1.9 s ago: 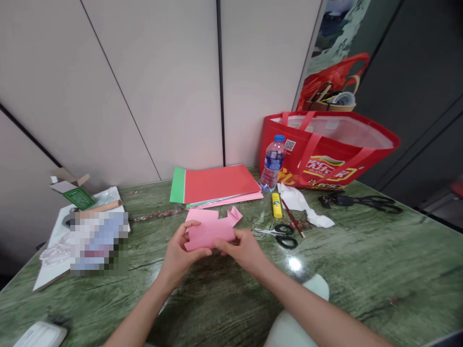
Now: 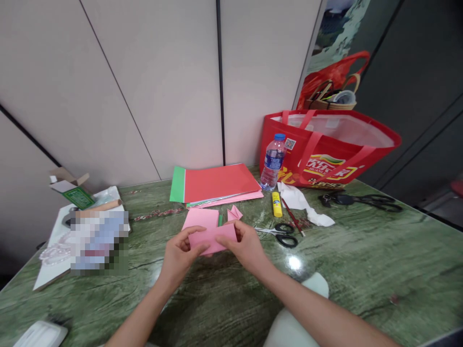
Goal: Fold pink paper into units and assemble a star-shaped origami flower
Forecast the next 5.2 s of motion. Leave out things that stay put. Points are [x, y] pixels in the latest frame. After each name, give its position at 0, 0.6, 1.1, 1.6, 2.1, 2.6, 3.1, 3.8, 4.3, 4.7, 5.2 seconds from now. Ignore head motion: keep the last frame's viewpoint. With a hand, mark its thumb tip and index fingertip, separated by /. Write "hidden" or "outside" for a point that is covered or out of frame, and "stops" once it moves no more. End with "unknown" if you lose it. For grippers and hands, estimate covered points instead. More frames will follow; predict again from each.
pink square paper sheet: [212, 238] [212, 239] [214, 243] [215, 245] [215, 245] [216, 246] [216, 246] [217, 248] [215, 240] stops
left hand: [210, 244]/[205, 231] [210, 243]/[205, 231] [212, 243]/[209, 232] [205, 237]/[206, 227] [204, 238]/[206, 228] [205, 238]/[207, 235] [206, 238]/[206, 235] [206, 239]/[207, 238] [218, 252]/[215, 237] [217, 248]/[213, 243] [214, 245]/[215, 242]
right hand: [217, 239]/[222, 233] [217, 239]/[221, 235] [218, 239]/[221, 235] [219, 239]/[222, 235] [219, 239]/[221, 235] [219, 238]/[221, 238] [219, 239]/[218, 237] [220, 238]/[221, 244] [221, 232]/[223, 238] stops

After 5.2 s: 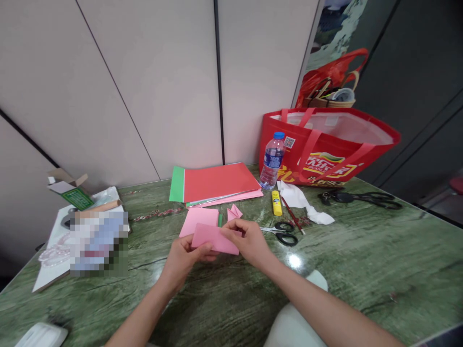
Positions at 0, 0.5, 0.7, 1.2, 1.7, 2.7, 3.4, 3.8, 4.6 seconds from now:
pink square paper sheet: [215, 239] [216, 239] [216, 239] [216, 240] [216, 257] [214, 241] [210, 238] [210, 238] [207, 236]
left hand: [214, 245]/[215, 241] [212, 241]/[215, 243] [210, 240]/[215, 240] [209, 238]/[214, 236] [215, 248]/[219, 244] [204, 238]/[207, 232] [201, 235]/[201, 229] stops
right hand: [221, 230]/[223, 237] [222, 230]/[224, 236] [222, 229]/[224, 236] [222, 231]/[224, 237] [218, 245]/[219, 248] [214, 253]/[216, 245] [217, 243]/[220, 237] [217, 244]/[224, 239] [221, 230]/[224, 232]

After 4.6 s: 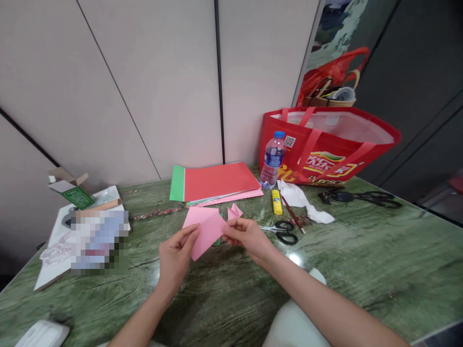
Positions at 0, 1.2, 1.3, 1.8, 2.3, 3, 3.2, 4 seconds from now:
pink square paper sheet: [208, 234] [216, 231] [216, 231] [218, 237] [215, 235] [214, 226] [210, 225] [207, 227]
left hand: [198, 233]/[199, 227] [206, 236]/[201, 231] [206, 237]/[201, 232] [212, 246]/[203, 235] [208, 242]/[198, 234] [202, 230]/[192, 210] [203, 230]/[194, 219] [202, 230]/[189, 209]
right hand: [221, 229]/[224, 230] [227, 222]/[230, 209] [224, 230]/[226, 210] [227, 243]/[215, 219] [219, 246]/[214, 225] [220, 233]/[223, 231] [217, 239]/[220, 237] [212, 252]/[214, 249]

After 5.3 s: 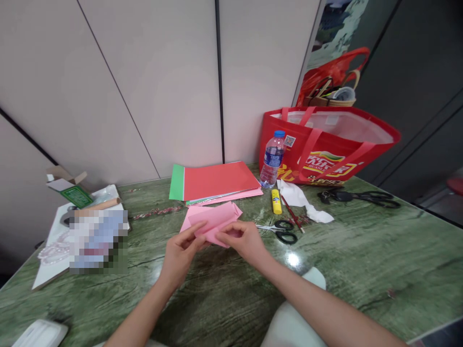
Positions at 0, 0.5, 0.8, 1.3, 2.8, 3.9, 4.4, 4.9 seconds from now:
pink square paper sheet: [214, 223] [214, 224] [214, 224] [215, 224] [214, 222] [213, 220] [209, 219] [204, 224]
left hand: [206, 238]/[206, 222] [208, 238]/[207, 224] [208, 238]/[207, 224] [211, 243]/[209, 225] [210, 242]/[213, 234] [208, 239]/[209, 229] [206, 236]/[203, 223] [202, 233]/[176, 211]
right hand: [217, 235]/[218, 237] [217, 238]/[225, 235] [216, 237]/[224, 236] [217, 235]/[223, 235] [215, 239]/[223, 215] [218, 239]/[229, 210] [221, 241]/[225, 212] [232, 233]/[227, 209]

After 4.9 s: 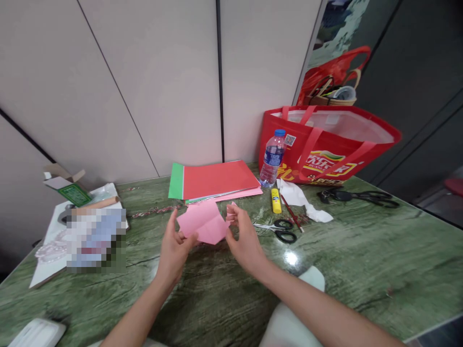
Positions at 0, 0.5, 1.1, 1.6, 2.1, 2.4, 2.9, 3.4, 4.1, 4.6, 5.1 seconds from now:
pink square paper sheet: [203, 223] [212, 247] [211, 251] [212, 255] stops
left hand: [201, 232]/[175, 210] [206, 234]/[186, 211] [209, 236]/[209, 245] [212, 237]/[209, 249] unknown
right hand: [231, 232]/[227, 208] [222, 229]/[218, 229] [220, 232]/[212, 218] [219, 234]/[208, 227] [215, 235]/[213, 230] [214, 236]/[213, 233] [220, 235]/[208, 224] [215, 233]/[206, 231] [215, 241]/[219, 235] [214, 241]/[223, 233] [216, 235]/[209, 228]

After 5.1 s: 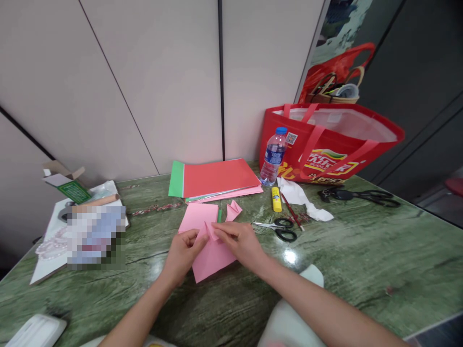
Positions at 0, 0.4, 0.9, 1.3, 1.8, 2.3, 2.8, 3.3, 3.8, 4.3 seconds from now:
pink square paper sheet: [213, 253] [214, 254] [215, 256] [215, 257] [215, 257] [216, 258] [215, 259] [214, 260] [215, 265] [214, 260]
left hand: [212, 236]/[210, 244] [216, 240]/[214, 247] [217, 243]/[217, 244] [217, 244]/[217, 244] [218, 244]/[218, 247] [219, 245]/[220, 246] [219, 247]/[219, 244] [219, 248]/[218, 245] [221, 253]/[220, 254] [218, 247]/[216, 246]
right hand: [216, 233]/[209, 226] [215, 236]/[216, 230] [215, 239]/[217, 232] [214, 242]/[217, 233] [214, 249]/[220, 238] [215, 252]/[220, 239] [215, 252]/[220, 240] [214, 248]/[219, 239] [214, 239]/[217, 241] [213, 234]/[216, 236]

